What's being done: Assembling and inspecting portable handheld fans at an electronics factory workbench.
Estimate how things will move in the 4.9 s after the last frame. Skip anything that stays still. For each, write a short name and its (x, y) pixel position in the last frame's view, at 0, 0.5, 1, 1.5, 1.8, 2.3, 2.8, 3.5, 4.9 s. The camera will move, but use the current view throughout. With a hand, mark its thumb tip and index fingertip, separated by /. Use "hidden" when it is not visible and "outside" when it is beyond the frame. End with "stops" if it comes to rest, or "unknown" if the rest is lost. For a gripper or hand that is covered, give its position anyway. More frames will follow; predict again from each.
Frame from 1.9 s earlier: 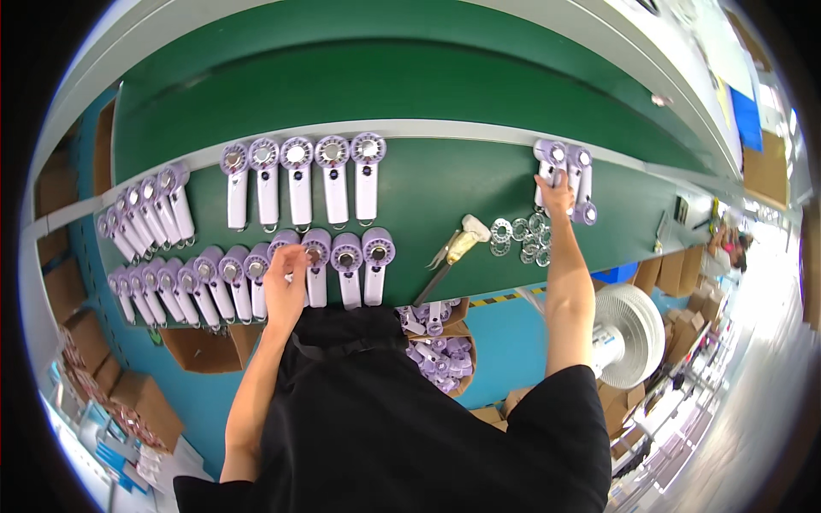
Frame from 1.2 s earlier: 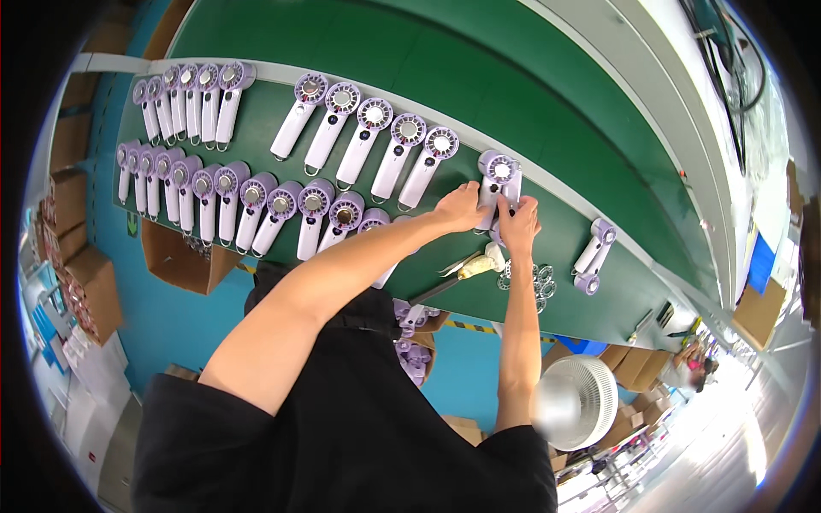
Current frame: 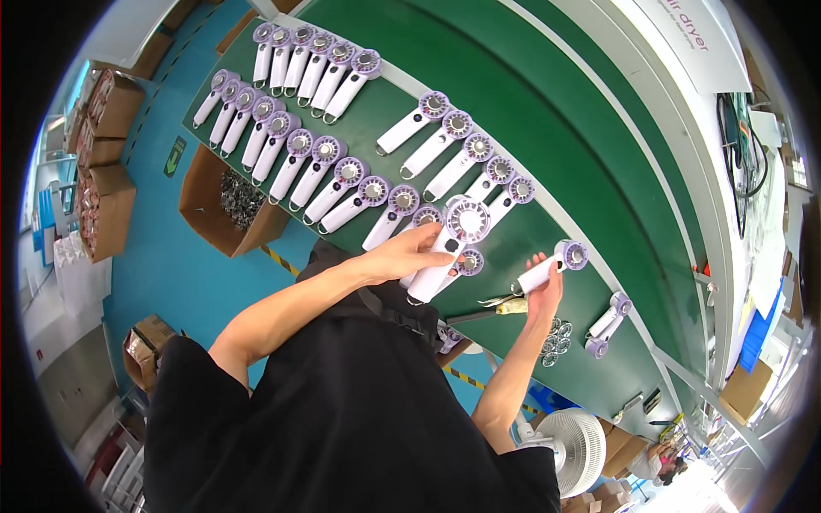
lilac handheld fan: (448, 248) (413, 252) (416, 263) (411, 269) (414, 259) (414, 266) (420, 259) (424, 259) (512, 221)
lilac handheld fan: (549, 268) (456, 285) (454, 305) (440, 313) (443, 308) (477, 334) (483, 327) (485, 321) (539, 239)
left hand: (450, 258)/(459, 239) (419, 257)/(428, 231) (420, 269)/(433, 242) (416, 273)/(428, 250) (416, 266)/(428, 241) (406, 253)/(418, 235) (412, 246)/(423, 229) (413, 244)/(424, 227) (510, 233)/(502, 206)
right hand: (555, 262)/(550, 256) (463, 275)/(461, 255) (455, 286)/(453, 267) (448, 294)/(445, 275) (450, 288)/(448, 264) (447, 290)/(449, 263) (449, 283)/(451, 256) (449, 280)/(450, 253) (511, 233)/(529, 239)

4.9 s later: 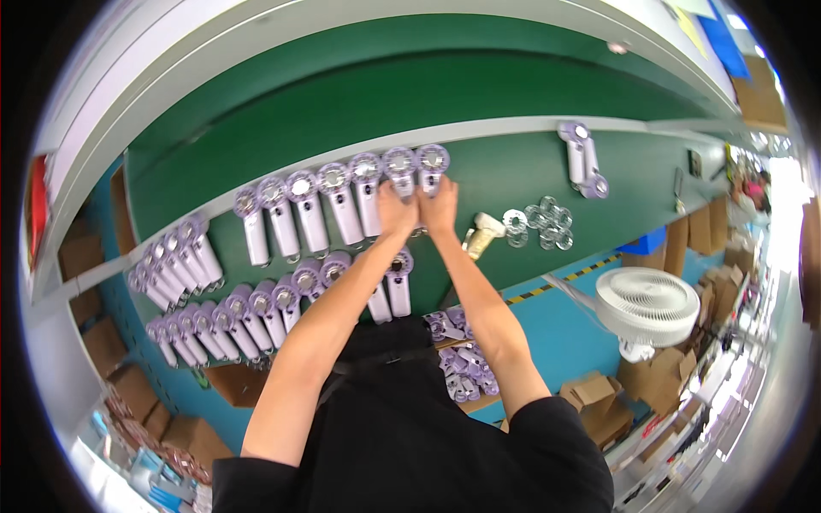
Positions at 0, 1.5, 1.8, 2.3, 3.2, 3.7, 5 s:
lilac handheld fan without loop: (573, 154) (534, 156) (432, 218) (365, 332) (297, 361) (305, 362) (321, 377)
lilac handheld fan: (591, 168) (554, 170) (472, 213) (426, 325) (505, 273) (510, 266) (446, 306)
left hand: (415, 192)/(388, 180) (371, 254)/(373, 251) (401, 248)/(404, 239) (365, 304)/(371, 299) (292, 333)/(301, 331) (299, 331)/(310, 330) (340, 344)/(340, 319)
right hand: (418, 190)/(437, 175) (513, 170)/(530, 169) (419, 239)/(437, 215) (408, 316)/(404, 300) (491, 264)/(467, 260) (481, 273)/(476, 262) (454, 285)/(447, 265)

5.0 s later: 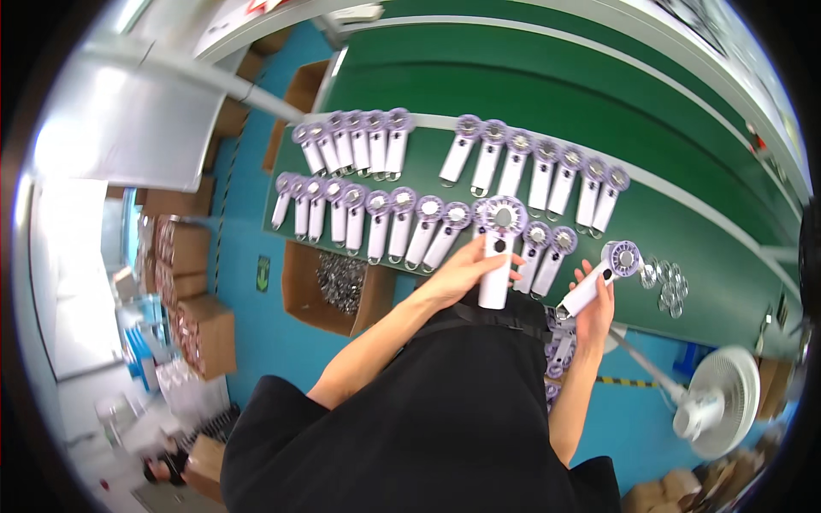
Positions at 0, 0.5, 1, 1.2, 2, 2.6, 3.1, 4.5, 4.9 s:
lilac handheld fan without loop: (498, 251) (493, 243) (490, 247) (490, 246) (488, 245) (489, 246) (490, 245) (415, 156) (416, 147)
lilac handheld fan: (598, 280) (538, 246) (536, 250) (536, 249) (539, 247) (538, 247) (565, 243) (628, 214) (622, 211)
left hand: (506, 257)/(512, 242) (498, 246)/(507, 232) (496, 252)/(504, 240) (497, 252)/(506, 239) (495, 249)/(503, 239) (495, 249)/(502, 240) (497, 249)/(502, 238) (430, 158)/(410, 153) (428, 153)/(411, 147)
right hand: (601, 277)/(599, 262) (542, 249)/(537, 235) (542, 251)/(533, 239) (540, 251)/(535, 237) (541, 250)/(533, 237) (541, 250)/(532, 238) (567, 245)/(560, 232) (616, 211)/(628, 211) (626, 230)/(635, 228)

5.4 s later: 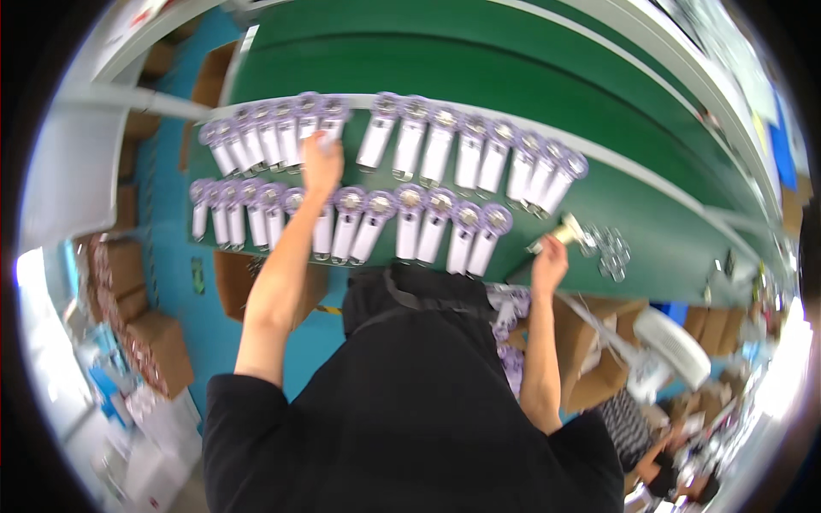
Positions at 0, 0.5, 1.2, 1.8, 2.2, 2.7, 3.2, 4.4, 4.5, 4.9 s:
left hand: (335, 142)/(321, 131) (340, 285)/(354, 265) (347, 382)/(344, 392) (259, 257)/(257, 249) (225, 206)/(210, 196) (228, 212)/(214, 204) (233, 191)/(232, 176) stops
right hand: (544, 240)/(547, 236) (538, 241)/(546, 245) (546, 239)/(558, 244) (512, 268)/(515, 267) (434, 279)/(437, 275) (415, 305)/(417, 303) (382, 280)/(385, 277) (295, 243)/(297, 236) (259, 241)/(264, 231) (238, 222)/(253, 214)

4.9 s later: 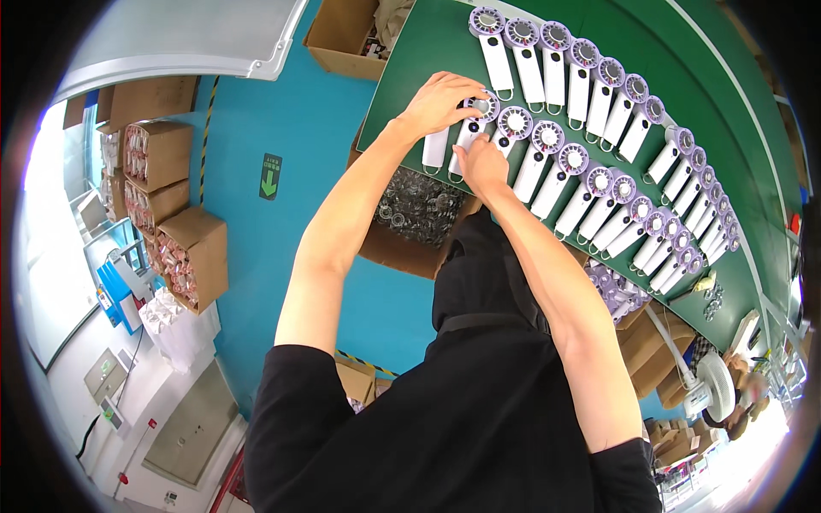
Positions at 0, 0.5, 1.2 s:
left hand: (478, 113)/(483, 97) (481, 113)/(484, 98) (448, 104)/(445, 84)

